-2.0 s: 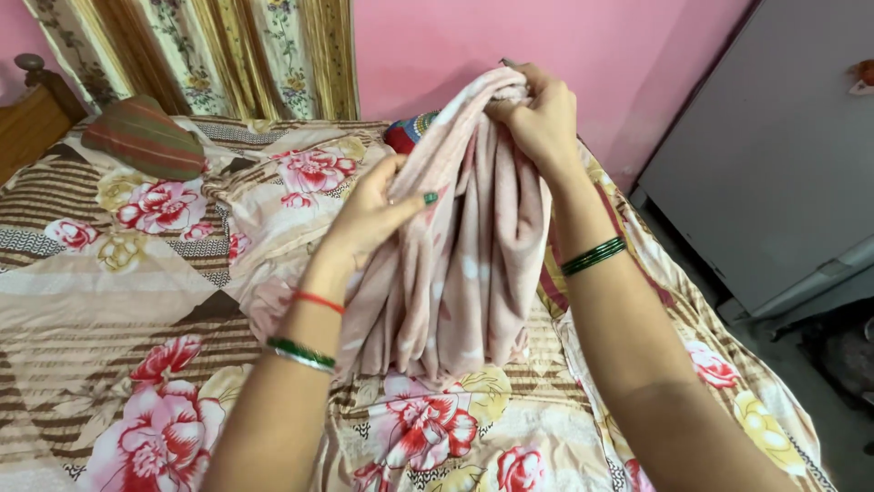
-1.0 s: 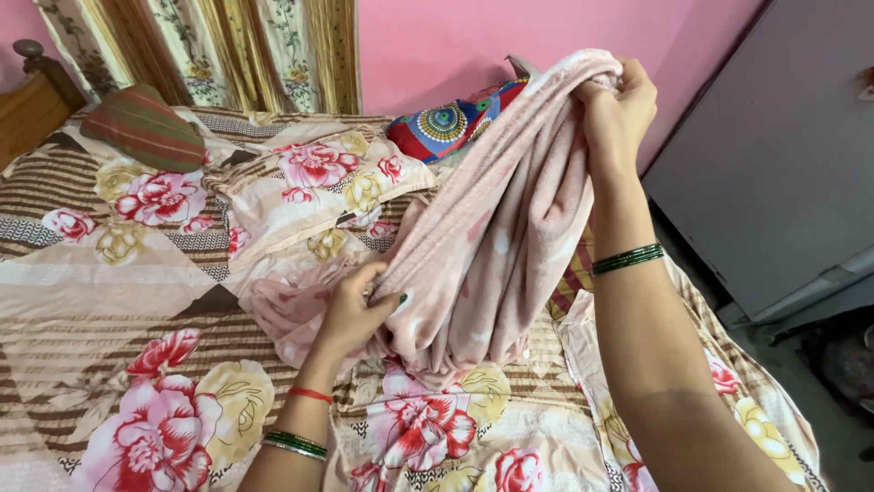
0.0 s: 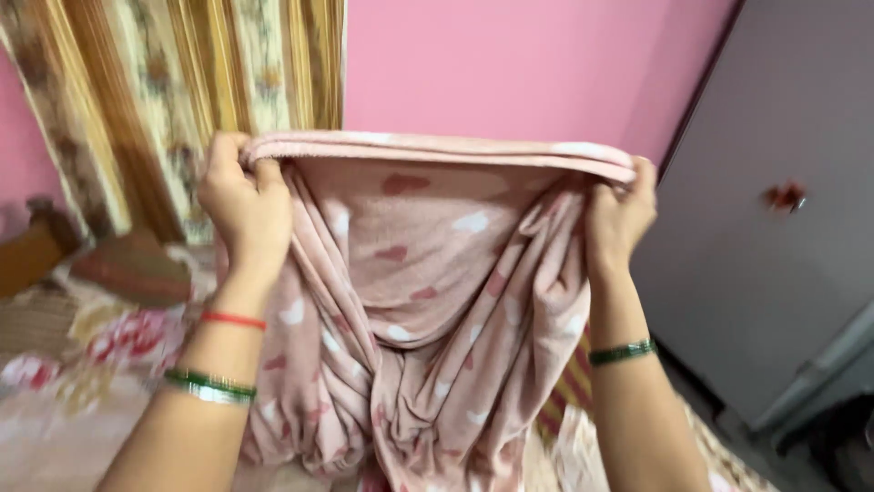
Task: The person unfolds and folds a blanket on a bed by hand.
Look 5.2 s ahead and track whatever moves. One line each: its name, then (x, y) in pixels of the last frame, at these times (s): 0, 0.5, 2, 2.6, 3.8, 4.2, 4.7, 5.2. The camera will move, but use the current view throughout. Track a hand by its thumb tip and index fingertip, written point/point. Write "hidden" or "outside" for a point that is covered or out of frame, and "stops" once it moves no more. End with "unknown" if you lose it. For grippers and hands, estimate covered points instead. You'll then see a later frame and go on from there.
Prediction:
pink blanket with hearts: (417, 314) (434, 238) (430, 361) (448, 362) (454, 370) (450, 370) (441, 376) (441, 366)
left hand: (265, 165)/(261, 160) (227, 43)/(226, 23) (440, 192)/(435, 190) (409, 291)/(406, 271) (406, 379)/(400, 365) (412, 378)/(403, 368) (339, 357)/(331, 356) (310, 350)/(309, 360)
right hand: (609, 183)/(618, 162) (651, 147)/(659, 128) (452, 236)/(446, 173) (519, 208)/(518, 188) (513, 228)/(510, 211) (512, 229)/(511, 213) (516, 234)/(516, 218) (507, 241)/(509, 221)

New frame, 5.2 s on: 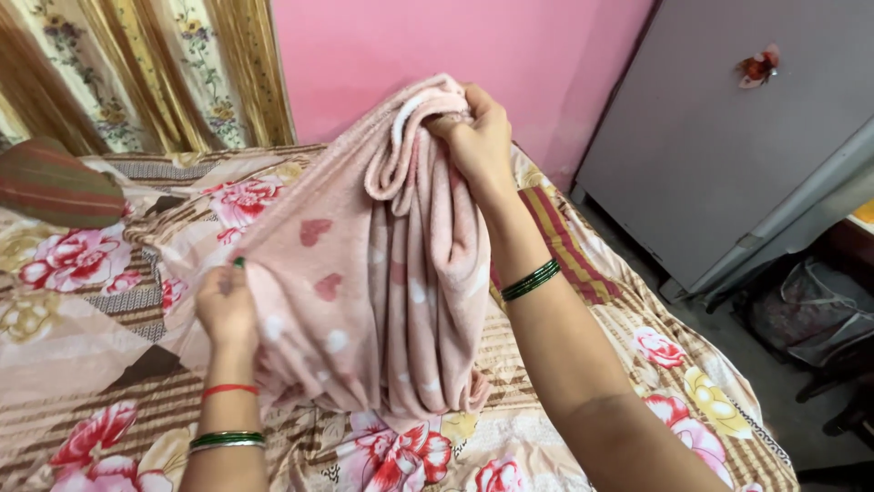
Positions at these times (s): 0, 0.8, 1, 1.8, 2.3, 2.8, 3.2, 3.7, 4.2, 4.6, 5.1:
pink blanket with hearts: (382, 267) (355, 270) (378, 290) (392, 281) (389, 277) (386, 278) (383, 281) (396, 284) (386, 282) (378, 280) (342, 278)
left hand: (239, 266)/(241, 276) (243, 126)/(236, 126) (338, 123)/(335, 117) (336, 202)/(330, 176) (323, 323)/(326, 299) (271, 321)/(252, 320) (254, 324)/(248, 316) (255, 361)/(252, 346) (203, 344)/(195, 339) (191, 337)/(187, 335) (212, 230)/(208, 221)
right hand: (437, 122)/(438, 96) (403, 154)/(398, 127) (370, 176)/(364, 144) (415, 153)/(413, 125) (451, 129)/(450, 107) (456, 135)/(456, 114) (467, 136)/(466, 114) (488, 142)/(490, 125) (493, 148)/(497, 131) (478, 143)/(484, 128) (367, 154)/(369, 137)

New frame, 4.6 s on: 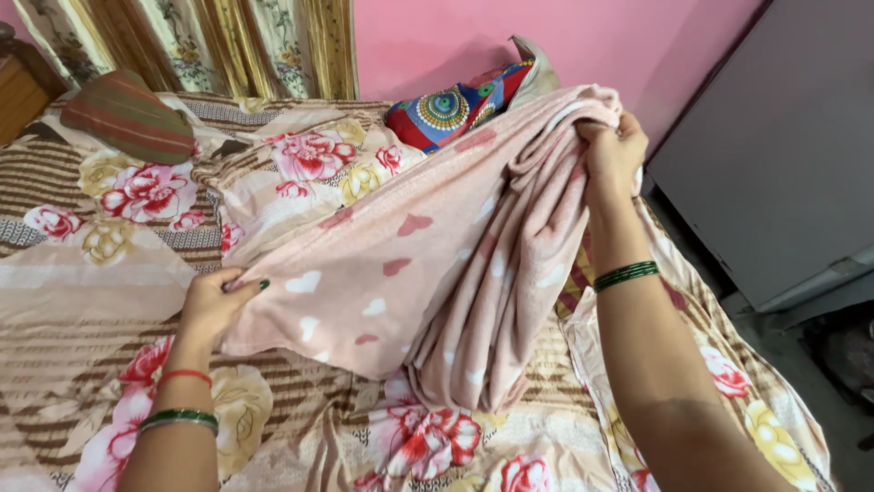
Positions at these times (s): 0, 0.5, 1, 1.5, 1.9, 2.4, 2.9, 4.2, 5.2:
pink blanket with hearts: (451, 260) (411, 251) (430, 281) (431, 302) (436, 317) (434, 316) (431, 316) (428, 313) (425, 311)
left hand: (260, 286)/(256, 283) (290, 183)/(288, 173) (421, 255)/(422, 244) (409, 301)/(404, 283) (437, 304)/(444, 292) (420, 292)/(429, 278) (408, 292)/(403, 283) (412, 289)/(399, 276) (395, 277)/(385, 268)
right hand: (588, 125)/(598, 108) (456, 123)/(460, 104) (429, 262)/(425, 249) (463, 266)/(461, 260) (454, 274)/(452, 262) (450, 283)/(451, 262) (458, 303)/(460, 290) (442, 275)/(441, 288) (454, 266)/(453, 248)

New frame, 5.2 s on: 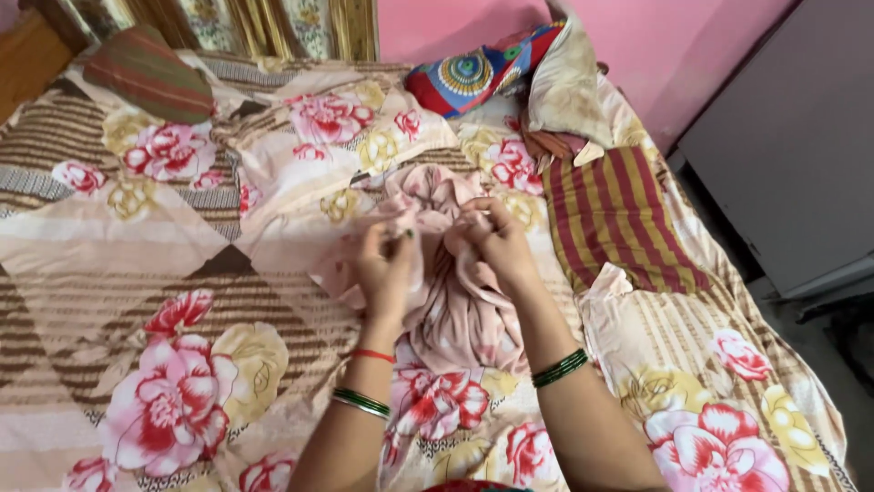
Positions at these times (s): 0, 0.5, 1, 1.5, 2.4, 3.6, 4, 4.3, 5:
pink blanket with hearts: (437, 273) (430, 263) (427, 257) (427, 258) (424, 262) (433, 253) (454, 271) (462, 265) (458, 262)
left hand: (408, 238)/(398, 229) (425, 257)/(418, 241) (429, 263)/(425, 246) (433, 269)/(434, 253) (425, 268)/(424, 251) (446, 276)/(429, 249) (430, 274)/(419, 257) (425, 292)/(416, 273) (429, 317)/(425, 295)
right hand: (469, 229)/(468, 212) (461, 272)/(443, 239) (456, 264)/(450, 249) (459, 265)/(464, 243) (455, 268)/(454, 256) (447, 265)/(444, 250) (457, 274)/(445, 251) (463, 279)/(459, 264) (483, 275)/(474, 264)

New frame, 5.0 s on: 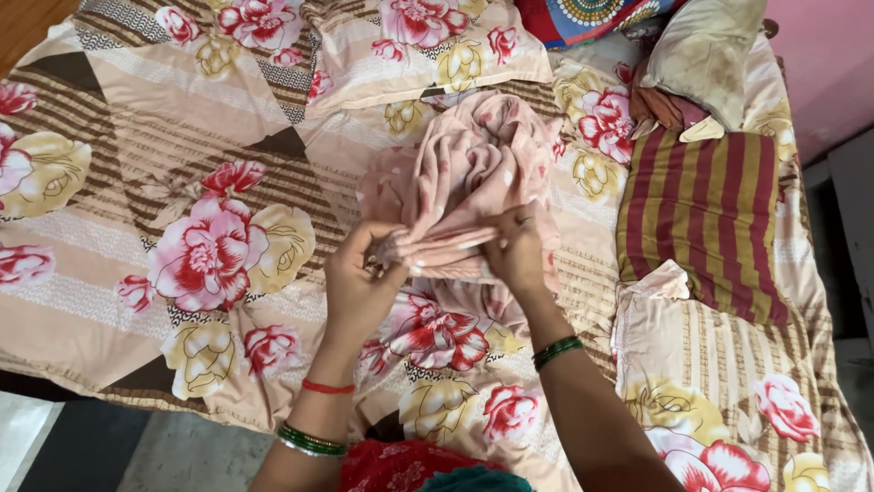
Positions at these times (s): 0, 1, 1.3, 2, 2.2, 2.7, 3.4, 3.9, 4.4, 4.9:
pink blanket with hearts: (464, 212) (447, 207) (450, 207) (449, 198) (447, 199) (439, 196) outside outside outside (468, 102)
left hand: (405, 259)/(405, 235) (398, 259)/(395, 241) (377, 242)/(371, 222) (372, 253)/(370, 229) (370, 256)/(371, 234) (317, 203)/(304, 178) unknown
right hand: (495, 233)/(488, 219) (453, 215)/(416, 205) (448, 202)/(427, 186) (477, 189)/(456, 177) (454, 177)/(432, 175) (456, 130)/(447, 110) unknown

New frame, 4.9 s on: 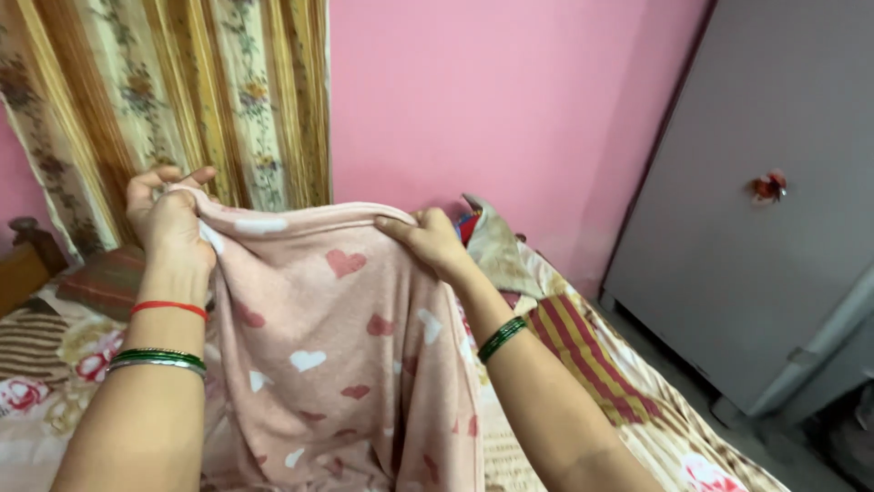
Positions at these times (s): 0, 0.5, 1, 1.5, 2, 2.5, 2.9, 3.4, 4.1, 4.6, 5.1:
pink blanket with hearts: (348, 355) (365, 460) outside outside outside outside outside outside outside outside outside
left hand: (193, 199)/(172, 168) (364, 357)/(371, 326) (340, 379)/(339, 376) (310, 360)/(298, 353) (252, 370)/(248, 368) (239, 405)/(236, 390) (244, 399)/(235, 385) (266, 397)/(261, 393) (248, 407)/(242, 408) (255, 399)/(248, 401) (247, 403)/(240, 401)
right hand: (379, 221)/(389, 235) (341, 337)/(354, 333) (340, 365)/(354, 389) (362, 425)/(380, 422) (379, 437)/(363, 435) (361, 464)/(353, 458) outside/(344, 463) (354, 468)/(373, 456) (423, 423)/(423, 416) (403, 472)/(389, 476) outside

